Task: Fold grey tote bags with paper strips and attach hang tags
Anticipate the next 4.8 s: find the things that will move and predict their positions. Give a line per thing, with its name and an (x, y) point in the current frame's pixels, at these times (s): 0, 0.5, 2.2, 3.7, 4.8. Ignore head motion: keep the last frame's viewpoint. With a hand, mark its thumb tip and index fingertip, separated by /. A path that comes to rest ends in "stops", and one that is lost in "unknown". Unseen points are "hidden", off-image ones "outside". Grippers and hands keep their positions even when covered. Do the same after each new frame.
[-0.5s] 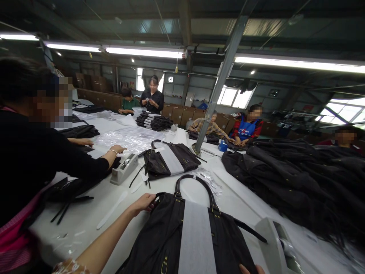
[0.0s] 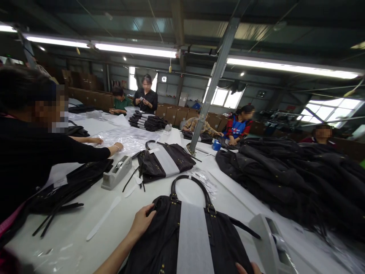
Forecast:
dark grey tote bag with paper strip: (193, 244) (193, 251) (192, 252) (192, 252) (192, 249)
left hand: (155, 210)/(155, 204) (161, 219)/(156, 213) (158, 212)/(150, 215) (158, 214)/(150, 219) (146, 228)/(152, 219)

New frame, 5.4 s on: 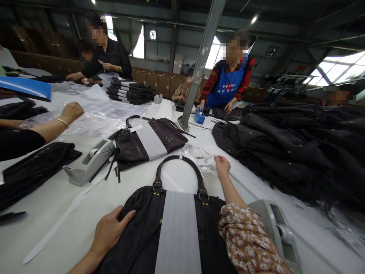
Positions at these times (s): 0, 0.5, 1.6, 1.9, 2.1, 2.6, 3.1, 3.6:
white hang tag with string: (211, 161) (224, 163) (358, 267) outside outside outside (263, 236) (201, 253)
left hand: (126, 220)/(131, 211) (130, 214)/(124, 216) (130, 217)/(125, 217) (130, 216)/(125, 210) (149, 220)/(147, 198) outside (212, 239)/(212, 239) (199, 244)/(202, 228)
right hand: (216, 156)/(215, 158) (231, 148)/(230, 151) (328, 196)/(310, 189) (344, 270)/(307, 249) outside/(288, 271) outside/(277, 266) (272, 206)/(266, 193) (205, 260)/(197, 221)

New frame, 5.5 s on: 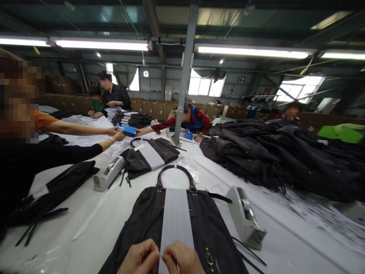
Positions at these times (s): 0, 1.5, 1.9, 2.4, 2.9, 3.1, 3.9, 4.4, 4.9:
white hang tag with string: hidden hidden (167, 202) (164, 197) (164, 197) (164, 197) (155, 197) (151, 195) (155, 178)

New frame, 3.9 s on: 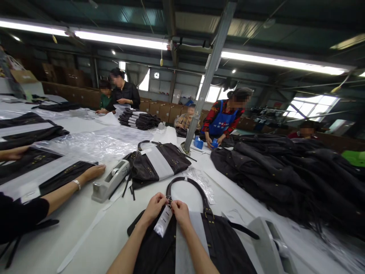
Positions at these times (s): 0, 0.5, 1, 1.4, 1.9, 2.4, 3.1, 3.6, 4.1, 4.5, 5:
white hang tag with string: (163, 221) (161, 220) (165, 197) (163, 203) (148, 220) (156, 245) (167, 256) (172, 250) (161, 222) (166, 222) (176, 221)
left hand: (167, 198)/(166, 202) (159, 193)/(159, 203) (161, 194)/(160, 190) (162, 200)/(164, 190) (151, 217)/(149, 206) (155, 244)/(152, 232) (161, 258)/(157, 245) (169, 238)/(170, 235) (160, 213)/(155, 217) (166, 215)/(160, 216) (177, 218)/(177, 220)
right hand: (172, 201)/(170, 207) (172, 226)/(163, 215) (167, 197)/(164, 198) (168, 203)/(165, 199) (197, 210)/(195, 204) (210, 241)/(204, 233) (170, 257)/(164, 256) (177, 248)/(171, 251) (178, 240)/(174, 241) (181, 234)/(177, 237) (181, 235)/(175, 236)

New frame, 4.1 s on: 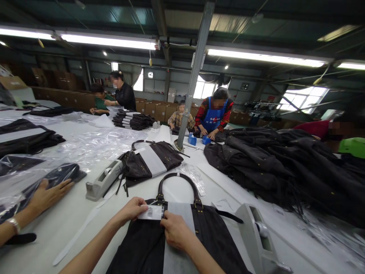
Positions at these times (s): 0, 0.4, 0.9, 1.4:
white hang tag with string: (151, 212) (156, 213) (167, 212) (174, 209)
left hand: (150, 205)/(145, 208) (156, 206)/(150, 208) (168, 209)/(167, 210) (165, 202)/(166, 197)

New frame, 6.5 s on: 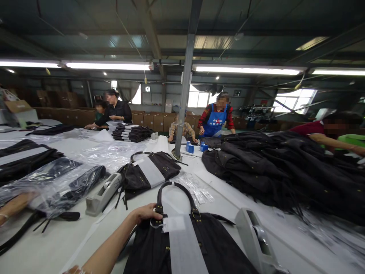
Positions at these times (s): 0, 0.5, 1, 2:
dark grey tote bag with paper strip: (185, 251) (179, 258) (164, 188) (155, 168)
white hang tag with string: (173, 224) (166, 234) (148, 163) (144, 157)
left hand: (163, 218)/(164, 210) (152, 227)/(153, 212) (136, 156)/(135, 151) (140, 156)/(136, 150)

